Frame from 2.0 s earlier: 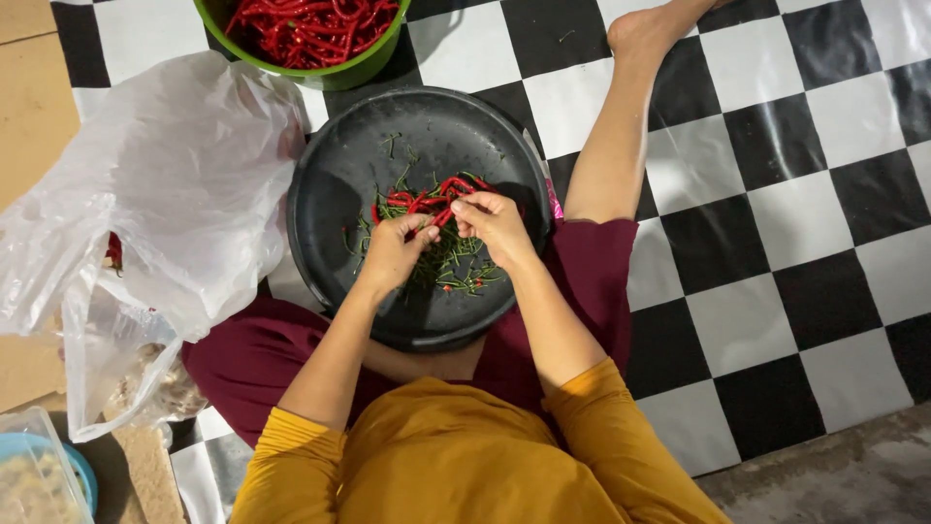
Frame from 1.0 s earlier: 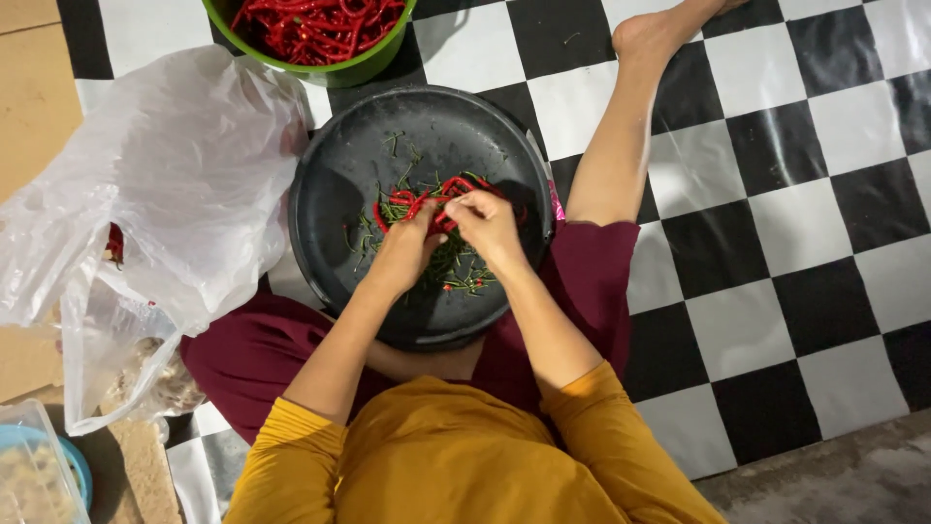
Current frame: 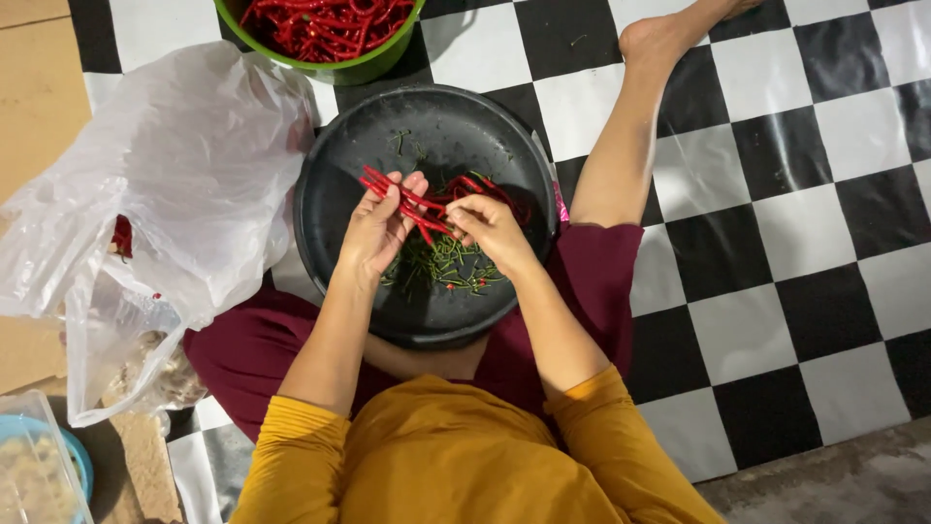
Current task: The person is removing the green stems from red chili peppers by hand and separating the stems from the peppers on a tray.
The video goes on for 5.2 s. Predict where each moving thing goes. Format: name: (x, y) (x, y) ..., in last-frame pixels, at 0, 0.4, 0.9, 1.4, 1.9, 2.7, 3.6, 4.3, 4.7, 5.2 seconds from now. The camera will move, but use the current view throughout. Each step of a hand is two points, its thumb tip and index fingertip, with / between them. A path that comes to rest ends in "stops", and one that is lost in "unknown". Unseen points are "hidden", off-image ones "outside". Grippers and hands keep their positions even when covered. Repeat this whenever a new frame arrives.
bunch of red chilies: (403, 202) (385, 193) (383, 192) hidden hidden hidden hidden hidden hidden hidden
red chili pepper: hidden hidden hidden (385, 231) (385, 231) (437, 219) hidden hidden hidden hidden
small handful of red chilies: hidden hidden hidden hidden hidden hidden (409, 216) (425, 217) (427, 196) (439, 207)
left hand: (392, 189)/(397, 176) (369, 182)/(368, 172) (367, 184)/(368, 176) outside (387, 213)/(373, 212) (442, 228)/(437, 221) (351, 84)/(349, 61) (416, 211)/(415, 204) (410, 203)/(412, 186) (432, 214)/(433, 202)
right hand: (454, 213)/(450, 208) (438, 230)/(439, 223) (438, 226)/(435, 221) (465, 229)/(463, 226) (461, 244)/(459, 238) (454, 211)/(454, 216) (470, 222)/(472, 219) (457, 236)/(454, 219) (453, 216)/(457, 207) (458, 203)/(455, 200)

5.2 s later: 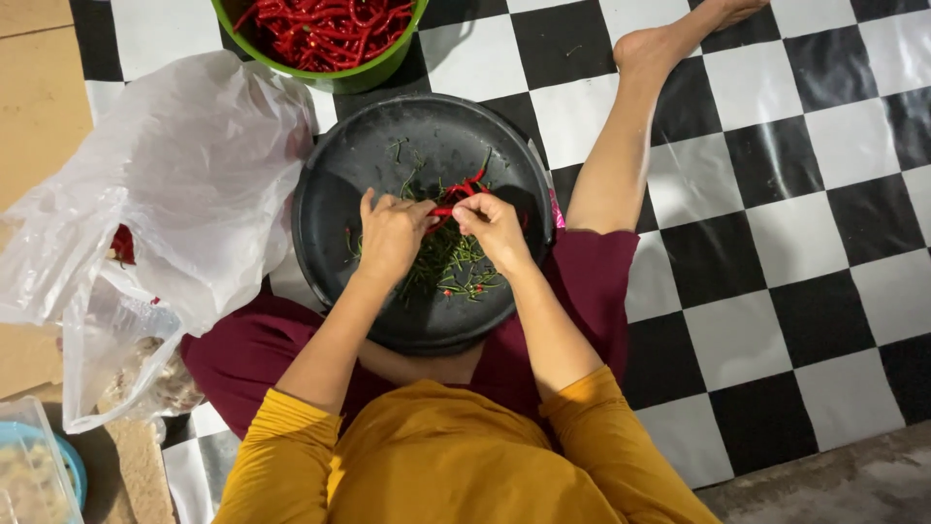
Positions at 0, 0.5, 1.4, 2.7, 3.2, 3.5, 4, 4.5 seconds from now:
long red chili pepper: hidden hidden hidden (421, 203) (413, 181) (409, 180) (370, 154) hidden
left hand: (432, 220)/(433, 207) (423, 223)/(420, 218) (453, 215)/(452, 205) (424, 234)/(420, 226) (404, 172)/(402, 175) (400, 174)/(398, 178) (347, 144)/(348, 149) (424, 188)/(424, 183)
right hand: (458, 209)/(455, 206) (491, 199)/(498, 185) (462, 193)/(483, 176) (477, 246)/(481, 238) (463, 211)/(457, 206) (451, 214)/(450, 213) (461, 216)/(457, 218) (467, 241)/(468, 234)

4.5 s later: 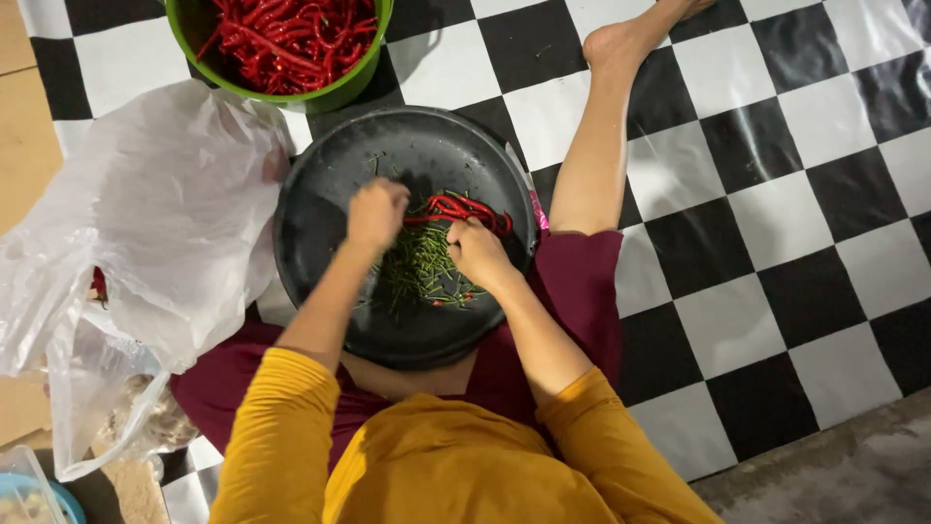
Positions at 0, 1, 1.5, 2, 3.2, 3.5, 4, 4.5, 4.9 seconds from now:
long thin red chili pepper: (425, 218) (378, 199) (393, 215) hidden hidden hidden hidden hidden hidden
bunch of curly red chilies: hidden hidden hidden (461, 205) (371, 274) (379, 281) (360, 268) (361, 262) (351, 255)
left hand: (404, 199)/(404, 193) (380, 203)/(386, 201) (408, 210)/(407, 210) (394, 129)/(388, 113) (386, 284)/(380, 250) (398, 290)/(392, 260) (368, 265)/(370, 257) (373, 262)/(373, 255) (359, 254)/(359, 248)
right hand: (452, 249)/(452, 242) (433, 227)/(430, 226) (479, 193)/(478, 202) (453, 268)/(451, 267) (412, 276)/(406, 267) (410, 262)/(404, 263) (408, 264)/(401, 258) (405, 267)/(402, 263) (413, 273)/(412, 257)

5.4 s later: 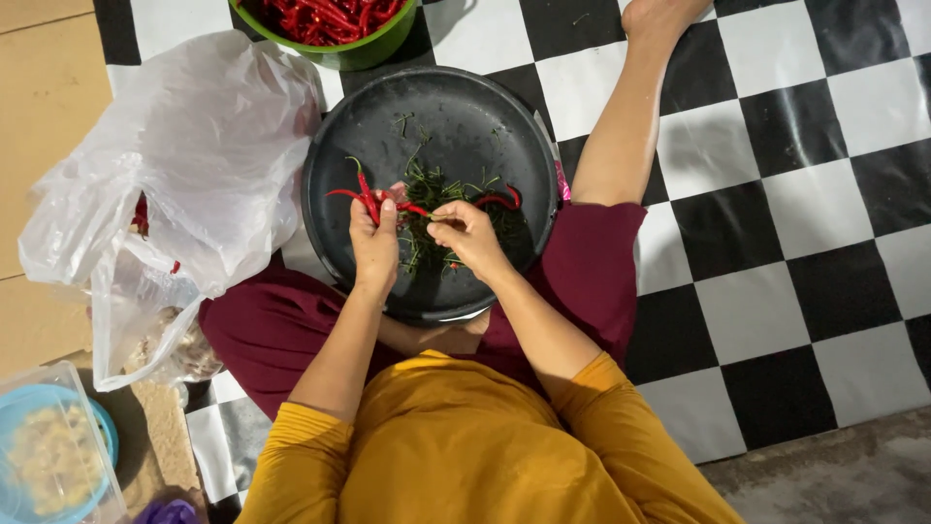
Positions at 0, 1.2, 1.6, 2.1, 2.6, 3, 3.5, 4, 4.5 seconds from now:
bunch of curly red chilies: (374, 202) (432, 246) (417, 232) hidden hidden hidden hidden hidden hidden
hooked red chili pepper: hidden (390, 212) (390, 212) (390, 212) (390, 212) (400, 204) (433, 202) (438, 193) (387, 72)
left hand: (387, 201)/(384, 194) (443, 247)/(446, 242) (424, 236)/(427, 232) outside (404, 161)/(394, 165) (398, 211)/(392, 205) (426, 214)/(428, 205) (428, 196)/(432, 192) (363, 81)/(368, 67)
right hand: (428, 223)/(433, 217) (446, 207)/(446, 211) (463, 196)/(468, 207) (472, 201)/(473, 210) (461, 223)/(466, 213) (459, 215)/(459, 209) (442, 200)/(446, 192) (458, 185)/(459, 191) (453, 227)/(459, 223)

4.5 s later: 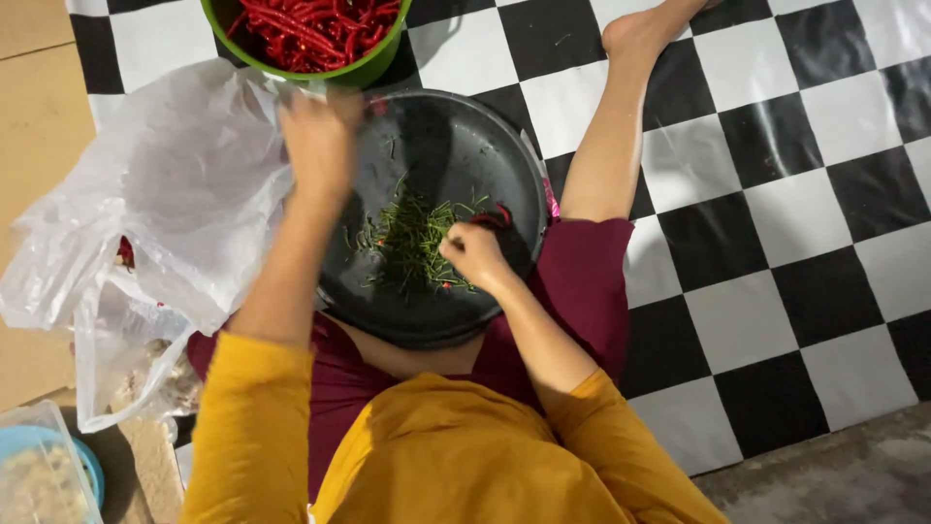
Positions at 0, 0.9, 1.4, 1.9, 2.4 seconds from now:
curved red chili pepper: (496, 218) (442, 162) (410, 194) (399, 196) hidden
left hand: (349, 113)/(354, 100) (444, 189)/(435, 181) (424, 201)/(411, 200) (415, 199)/(404, 204) (324, 50)/(298, 29)
right hand: (443, 252)/(449, 248) (444, 249)/(446, 254) (457, 204)/(439, 216) (454, 214)/(451, 216) (446, 246)/(445, 237)

